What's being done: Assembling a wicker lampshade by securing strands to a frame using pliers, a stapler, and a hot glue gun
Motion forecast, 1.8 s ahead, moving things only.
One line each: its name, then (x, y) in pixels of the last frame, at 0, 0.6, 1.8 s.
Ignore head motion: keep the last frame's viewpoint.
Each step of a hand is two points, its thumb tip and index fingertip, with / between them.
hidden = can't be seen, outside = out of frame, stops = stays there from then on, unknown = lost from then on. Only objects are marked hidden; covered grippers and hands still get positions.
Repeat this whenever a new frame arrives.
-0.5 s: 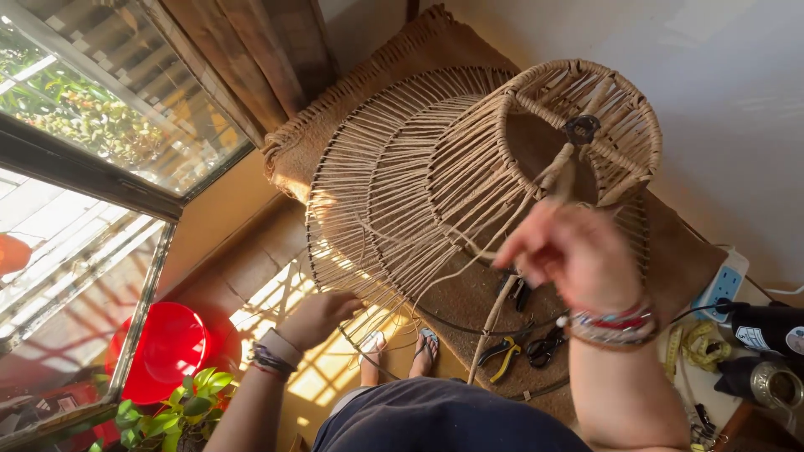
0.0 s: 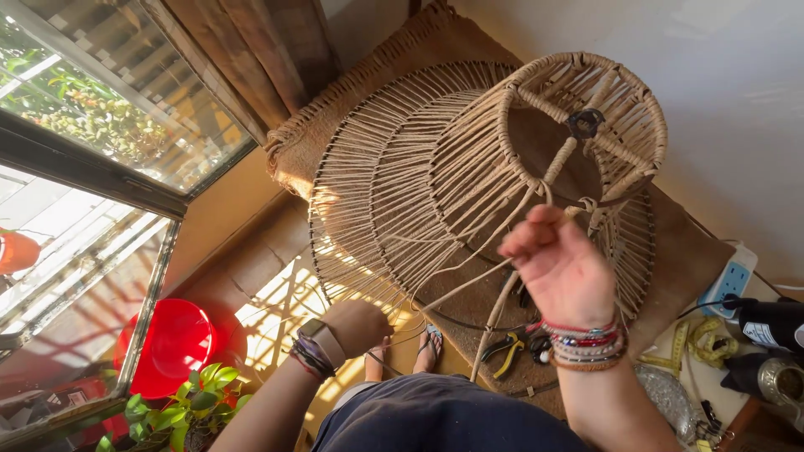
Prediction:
long tan wicker strand: (471, 281) (482, 286) (494, 277)
left hand: (391, 333)/(380, 341) (425, 314)/(454, 297) (435, 299)/(452, 337)
right hand: (570, 225)/(536, 211) (463, 332)/(446, 352) (544, 267)/(487, 235)

